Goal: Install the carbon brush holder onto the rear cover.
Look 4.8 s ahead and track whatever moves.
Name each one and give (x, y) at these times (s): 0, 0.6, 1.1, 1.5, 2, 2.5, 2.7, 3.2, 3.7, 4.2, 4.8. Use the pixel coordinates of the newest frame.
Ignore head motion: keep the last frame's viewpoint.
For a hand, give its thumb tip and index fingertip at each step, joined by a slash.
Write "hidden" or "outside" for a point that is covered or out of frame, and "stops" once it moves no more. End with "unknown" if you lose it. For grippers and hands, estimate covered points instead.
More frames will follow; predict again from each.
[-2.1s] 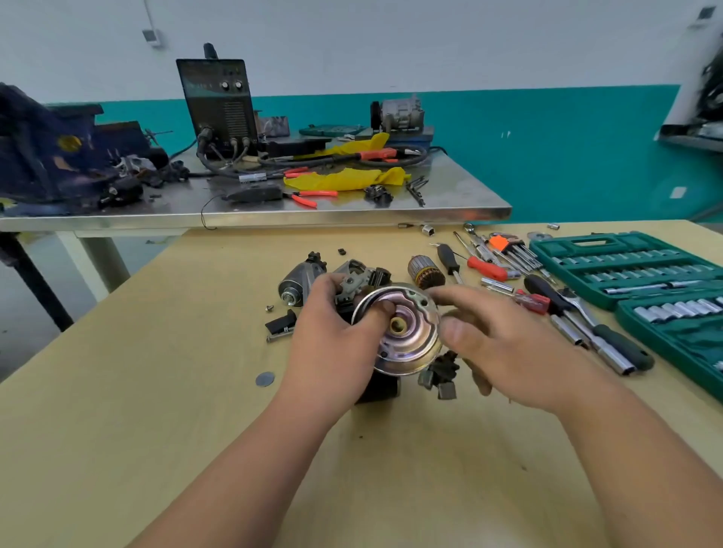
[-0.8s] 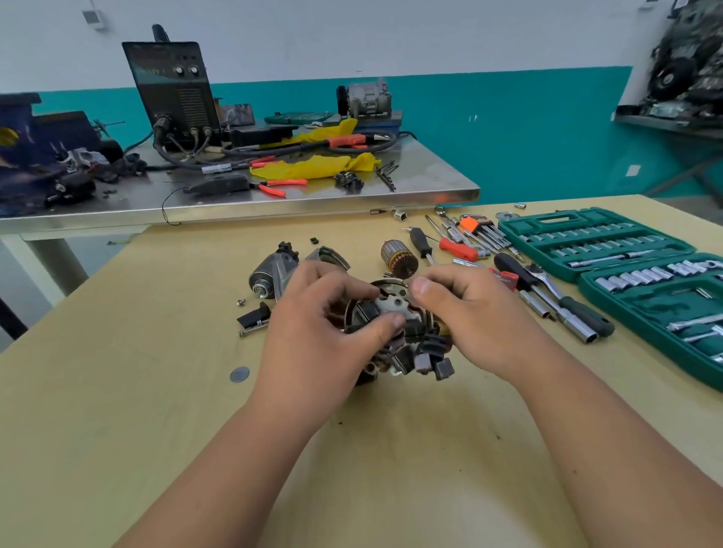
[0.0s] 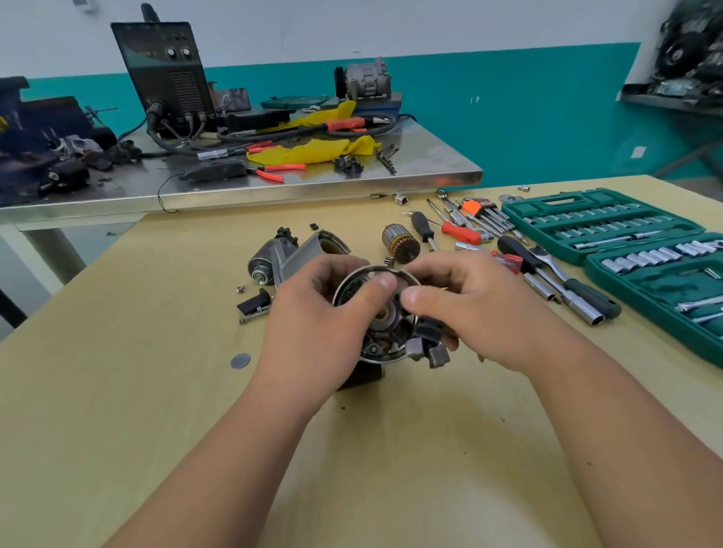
round metal rear cover: (377, 314) (396, 297) (385, 300) (403, 316) (404, 317) (405, 312) (404, 308) stops
carbon brush holder plate: (380, 319) (395, 299) (385, 302) (403, 318) (404, 319) (404, 315) stops
carbon brushes with yellow lead: (428, 340) (452, 327) (471, 247) (430, 287) (438, 279) (437, 285) (436, 284) (435, 282) (435, 279) (441, 273) (441, 279)
left hand: (389, 273)/(378, 267) (398, 286)/(403, 263) (385, 292)/(392, 284) (402, 311)/(414, 297) (403, 311)/(413, 298) (404, 300)/(412, 273) (397, 296)/(406, 268) (406, 296)/(415, 264) (406, 296)/(414, 265) (407, 294)/(415, 263) (407, 295)/(416, 257)
right hand: (400, 290)/(381, 285) (426, 280)/(399, 264) (467, 223)/(455, 246) (430, 275)/(416, 276) (452, 276)/(420, 264) (447, 275)/(426, 266) (447, 274)/(426, 263) (447, 275)/(428, 262) (441, 290)/(423, 261) (453, 283)/(436, 259) (449, 288)/(432, 264)

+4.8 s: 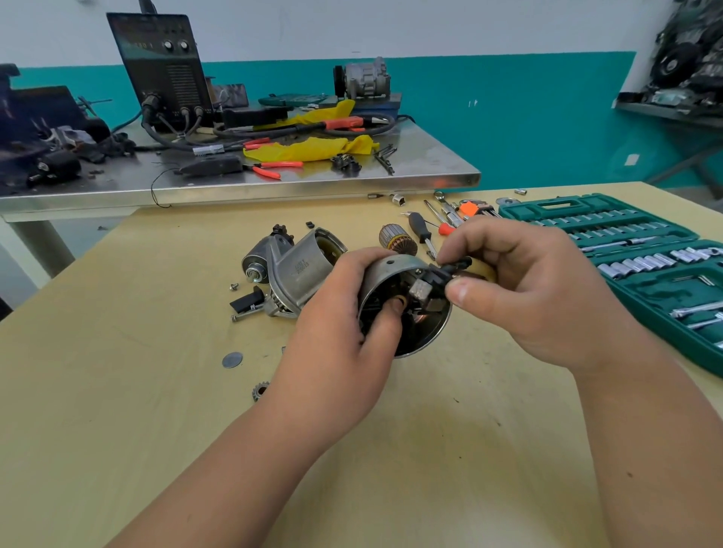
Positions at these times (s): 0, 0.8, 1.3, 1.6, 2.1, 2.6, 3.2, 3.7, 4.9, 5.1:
round metal rear cover: (404, 305) (389, 317) (384, 338) (386, 334) (390, 334) (395, 331) (394, 332) (402, 341) (421, 274) (437, 270)
carbon brush holder plate: (401, 311) (388, 319) (384, 342) (386, 339) (390, 338) (395, 336) (393, 342) (399, 345) (418, 277) (439, 272)
carbon brushes with yellow lead: (441, 279) (424, 289) (412, 303) (410, 304) (410, 300) (433, 286) (413, 296) (433, 299) (481, 300) (483, 309)
left hand: (405, 295)/(415, 256) (397, 310)/(400, 279) (402, 297)/(398, 306) (398, 298)/(392, 306) (396, 301)/(399, 304) (388, 308)/(404, 303) (377, 294)/(404, 295) (385, 299)/(406, 310) (363, 152)/(374, 203) (383, 331)/(362, 284)
right hand: (449, 288)/(432, 264) (414, 279)/(397, 277) (399, 285)/(382, 296) (399, 278)/(384, 291) (403, 281)/(384, 286) (403, 298)/(388, 280) (395, 308)/(384, 276) (409, 321)/(389, 303) (440, 240)/(384, 263) (456, 252)/(422, 246)

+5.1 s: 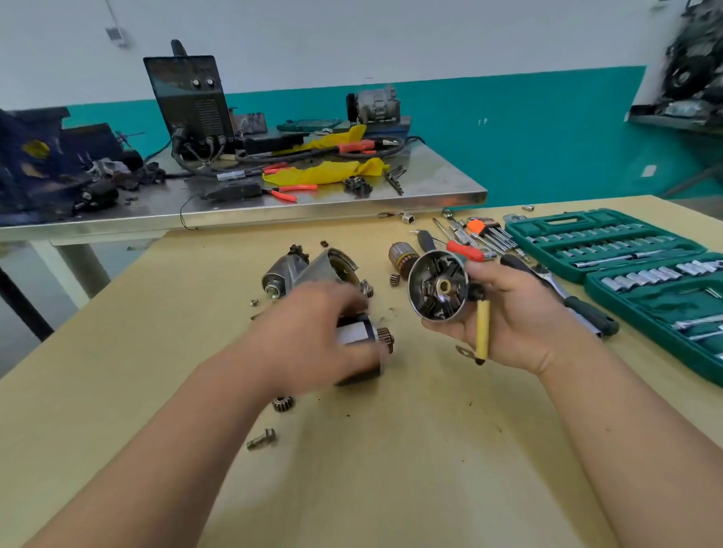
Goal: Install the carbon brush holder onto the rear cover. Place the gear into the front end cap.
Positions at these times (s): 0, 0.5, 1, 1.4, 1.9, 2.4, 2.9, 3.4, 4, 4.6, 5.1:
round metal rear cover: (438, 286) (399, 321) (392, 329) (388, 327) (332, 290) (343, 297) (414, 275) (477, 247) (467, 250) (459, 289) (475, 285)
carbon brushes with yellow lead: (481, 321) (429, 373) (432, 380) (428, 370) (346, 323) (378, 352) (428, 339) (478, 302) (465, 305) (454, 326) (497, 333)
black cylindrical motor body: (357, 348) (366, 344) (372, 352) (375, 350) (340, 338) (332, 335) (384, 299) (433, 258) (428, 256) (423, 279) (446, 303)
cast metal front end cap: (329, 275) (329, 275) (329, 275) (329, 275) (329, 275) (329, 275) (329, 275) (337, 301) (335, 303) (307, 287) (310, 293)
left hand: (389, 342)/(371, 299) (398, 385)/(371, 300) (422, 387)/(374, 293) (417, 390)/(386, 308) (374, 343)/(346, 270) (385, 358)/(336, 265) (367, 293)/(325, 205) (356, 341)/(339, 266) (359, 336)/(338, 259) (331, 302)/(304, 254) (332, 310)/(309, 259)
right hand: (455, 269)/(424, 264) (396, 332)/(379, 283) (371, 344)/(363, 286) (389, 293)/(361, 288) (359, 259)/(318, 256) (358, 339)/(345, 256) (383, 298)/(390, 266) (445, 260)/(434, 240) (432, 261)/(439, 229) (440, 264)/(438, 266) (447, 283)/(472, 267)

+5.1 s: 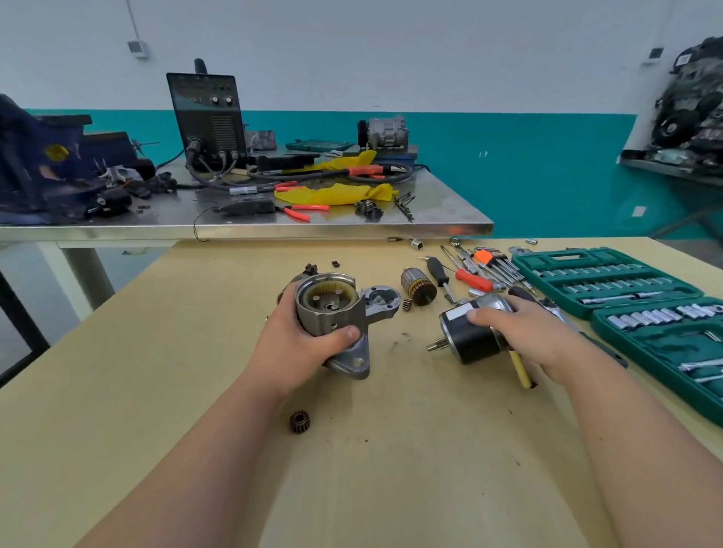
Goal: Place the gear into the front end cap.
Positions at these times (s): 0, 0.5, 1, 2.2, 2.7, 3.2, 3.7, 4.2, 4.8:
black cylindrical motor body: (468, 333) (447, 333) stops
cast metal front end cap: (337, 316) (267, 275) (309, 305) (312, 315) (303, 315) (302, 313) (297, 309) stops
small planet gear: hidden hidden hidden (343, 457) (319, 304) (317, 306) (306, 302) (315, 304) (308, 302)
small planet gear: (299, 421) (299, 421) (299, 421) (299, 421) (299, 421) (299, 421) (304, 411) (315, 285) (309, 286)
left hand: (357, 334)/(336, 283) (297, 284)/(256, 259) (337, 329)/(304, 275) (342, 331)/(306, 277) (343, 334)/(315, 278) (344, 330)/(312, 276) (331, 327)/(301, 279) (342, 330)/(310, 274) (335, 326)/(301, 276)
right hand: (463, 312)/(484, 298) (411, 284)/(403, 278) (371, 276)/(365, 275) (328, 460)/(308, 446) (315, 297)/(307, 297) (334, 313)/(310, 304) (280, 416)/(276, 401) (306, 277)/(315, 276) (322, 247)/(325, 261)

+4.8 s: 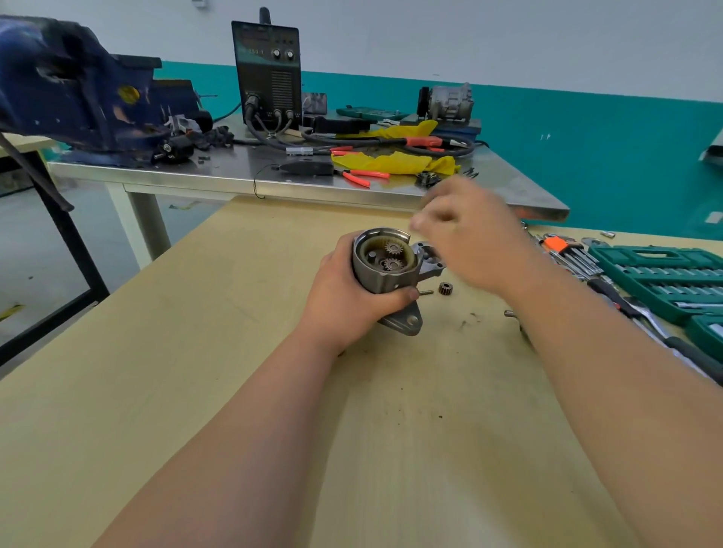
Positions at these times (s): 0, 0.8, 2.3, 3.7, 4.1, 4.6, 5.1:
round metal rear cover: (603, 313) (603, 313) (603, 313) (644, 290) (536, 203) (541, 188) (532, 175)
carbon brushes with yellow lead: (622, 359) (622, 359) (622, 359) (651, 343) hidden hidden hidden
black cylindrical motor body: (526, 328) (526, 328) (526, 328) (664, 265) (569, 262) (588, 241) (579, 226)
cast metal front end cap: (390, 271) (388, 272) (411, 260) (466, 336) (461, 339) stops
small planet gear: (391, 266) hidden hidden (459, 316) (459, 314) stops
small planet gear: (394, 249) hidden hidden (473, 303) (469, 300) stops
small planet gear: (445, 288) (379, 251) hidden (448, 300) (444, 299) stops
left hand: (418, 294)/(386, 237) (420, 293)/(390, 234) (442, 272)/(404, 225) (487, 363)/(467, 295) (482, 365)/(460, 286) (479, 361)/(457, 287) (478, 360)/(460, 289)
right hand: (413, 209)/(411, 225) (376, 248)/(367, 243) (646, 267)/(635, 253) (626, 244)/(588, 241) (473, 237)/(453, 176) (491, 224)/(446, 174) (475, 218)/(444, 167)

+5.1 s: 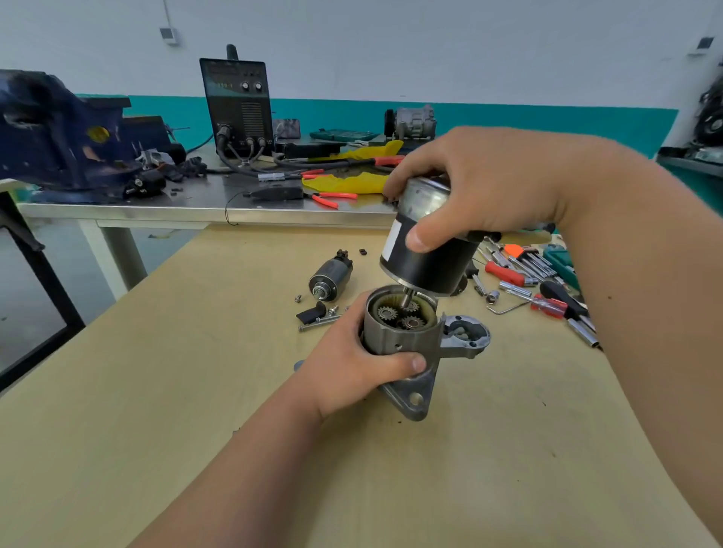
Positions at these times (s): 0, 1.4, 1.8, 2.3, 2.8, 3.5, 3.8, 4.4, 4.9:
round metal rear cover: (433, 203) (502, 317) (503, 323) (499, 319) (499, 319) hidden hidden hidden hidden
black cylindrical motor body: (425, 253) (468, 326) (468, 330) (462, 319) (462, 319) (462, 319) hidden hidden hidden
cast metal front end cap: (408, 343) (358, 320) (301, 286) (270, 290) (310, 305) (368, 337) (369, 335) (371, 337) (377, 340)
small planet gear: (411, 323) (352, 297) hidden hidden hidden (363, 312) (366, 313) (369, 312) (377, 318)
small planet gear: (411, 307) (355, 289) hidden hidden hidden (370, 303) (371, 303) (374, 303) (380, 306)
small planet gear: (387, 313) (333, 296) hidden hidden hidden (345, 307) (345, 306) (349, 307) (357, 309)
black rubber seal block: (312, 313) hidden hidden hidden (395, 257) (420, 281) (408, 292) (409, 294) (415, 299)
left hand: (423, 366)/(409, 302) (369, 321)/(351, 285) (278, 269)/(298, 259) (246, 264)/(272, 258) (306, 285)/(309, 270) (377, 330)/(367, 295) (379, 329)/(369, 293) (386, 334)/(375, 292) (393, 340)/(379, 294)
right hand: (400, 240)/(376, 196) (462, 328)/(482, 287) (464, 326)/(479, 290) (322, 306)/(318, 314) (394, 272)/(383, 250) (414, 278)/(402, 285) (406, 289)/(388, 256) (400, 291)/(396, 258) (407, 300)/(404, 272)

